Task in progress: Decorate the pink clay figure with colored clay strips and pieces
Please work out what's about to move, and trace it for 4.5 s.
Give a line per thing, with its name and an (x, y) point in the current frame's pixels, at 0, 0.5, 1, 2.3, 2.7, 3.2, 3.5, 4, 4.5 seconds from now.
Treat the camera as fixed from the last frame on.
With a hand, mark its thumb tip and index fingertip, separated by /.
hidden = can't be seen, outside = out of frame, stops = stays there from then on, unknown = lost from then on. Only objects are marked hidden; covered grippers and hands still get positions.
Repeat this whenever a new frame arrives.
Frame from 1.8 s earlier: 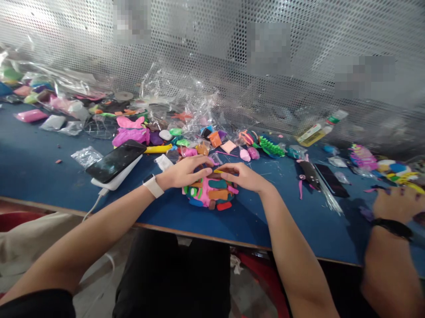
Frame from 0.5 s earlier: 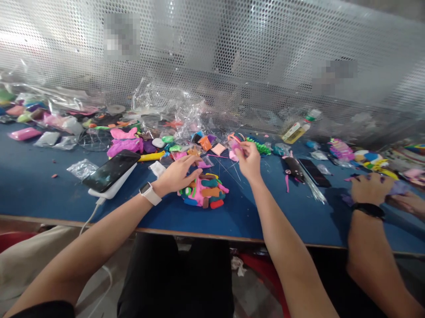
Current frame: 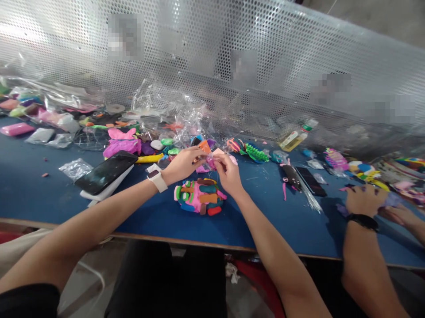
small magenta clay piece: (212, 159) (205, 168) (209, 166) (209, 168) (209, 169) (208, 170) (204, 170) (222, 159) (220, 162)
left hand: (204, 161)/(208, 159) (199, 163)/(200, 164) (196, 163)/(204, 162) (201, 169)/(206, 165) (203, 172)/(206, 165) (204, 174)/(205, 166) (203, 173)/(203, 167) (191, 157)/(192, 159) (192, 154)/(193, 154)
right hand: (214, 161)/(211, 159) (204, 172)/(204, 163) (208, 166)/(208, 156) (208, 168)/(207, 162) (207, 169)/(208, 162) (206, 172)/(204, 159) (206, 173)/(199, 160) (223, 160)/(217, 152) (217, 164)/(220, 155)

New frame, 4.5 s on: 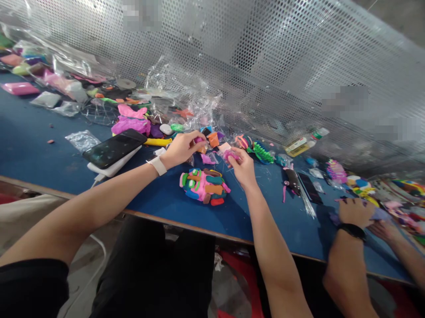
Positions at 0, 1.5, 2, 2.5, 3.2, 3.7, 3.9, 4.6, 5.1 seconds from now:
small magenta clay piece: (230, 155) (220, 157) (215, 158) (217, 157) (216, 157) (220, 159) (218, 159) (218, 160) (222, 158)
left hand: (204, 142)/(204, 142) (215, 159)/(218, 154) (215, 160)/(218, 156) (216, 162)/(220, 153) (217, 162)/(220, 154) (219, 159)/(213, 162) (220, 162)/(215, 163) (221, 164)/(218, 164) (219, 156)/(219, 156)
right hand: (226, 156)/(229, 148) (224, 156)/(220, 161) (214, 161)/(211, 158) (218, 160)/(216, 157) (219, 159)/(216, 156) (216, 162)/(215, 153) (217, 161)/(214, 154) (217, 162)/(213, 159) (220, 160)/(218, 155)

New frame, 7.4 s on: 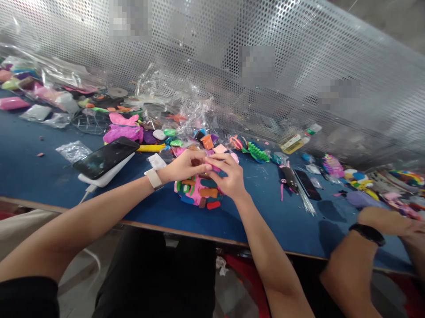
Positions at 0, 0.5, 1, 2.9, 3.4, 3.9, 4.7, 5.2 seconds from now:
small magenta clay piece: (214, 166) (215, 160) (210, 158) stops
left hand: (214, 168)/(209, 171) (213, 161)/(212, 160) (212, 162)/(214, 157) (210, 163)/(215, 161) unknown
right hand: (206, 169)/(202, 159) (212, 162)/(210, 158) (214, 161)/(212, 159) unknown

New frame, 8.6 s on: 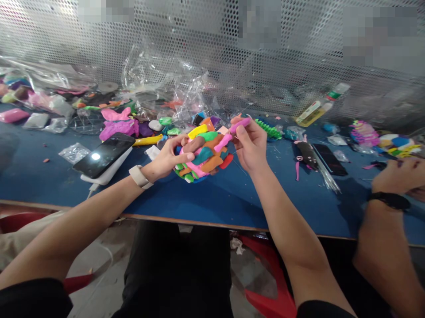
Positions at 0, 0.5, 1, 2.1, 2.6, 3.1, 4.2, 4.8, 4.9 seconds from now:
pink clay figure with multicolored strips: (203, 154) (201, 155) (201, 154) (203, 156) (201, 149) (202, 147) (199, 162) (194, 186) (193, 188)
small magenta clay piece: (238, 126) (233, 130) (231, 127) (229, 134) (229, 133) (234, 129) (229, 143) (226, 188) (226, 188)
left hand: (199, 155)/(179, 151) (198, 154)/(178, 151) (194, 148)/(184, 150) (193, 148)/(199, 145) (202, 157)/(185, 152) (201, 163)/(195, 136) (202, 150)/(195, 153) (205, 169)/(204, 169) (205, 165)/(204, 165)
right hand: (237, 126)/(230, 127) (231, 129)/(224, 135) (233, 131)/(219, 125) (235, 124)/(225, 134) (228, 126)/(225, 129) (228, 131)/(227, 126) (243, 119)/(230, 125) (240, 121)/(228, 125) (236, 122)/(227, 128)

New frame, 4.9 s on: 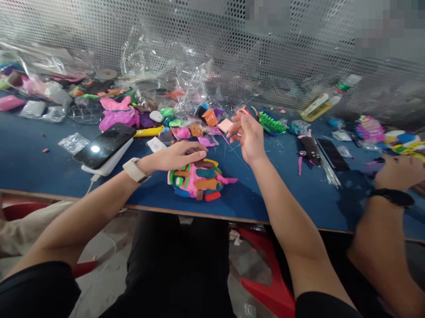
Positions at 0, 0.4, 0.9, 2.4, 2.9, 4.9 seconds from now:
small magenta clay piece: (228, 180) (227, 181) (223, 180) (220, 178) (218, 177) hidden
left hand: (207, 158)/(206, 158) (209, 170)/(212, 169) (205, 165)/(207, 170) (205, 163)/(206, 169) (198, 152)/(200, 161) (189, 126)/(184, 145)
right hand: (242, 113)/(231, 120) (230, 182)/(228, 175) (227, 187)/(231, 183) (226, 181)/(227, 185) (223, 179)/(223, 181) unknown

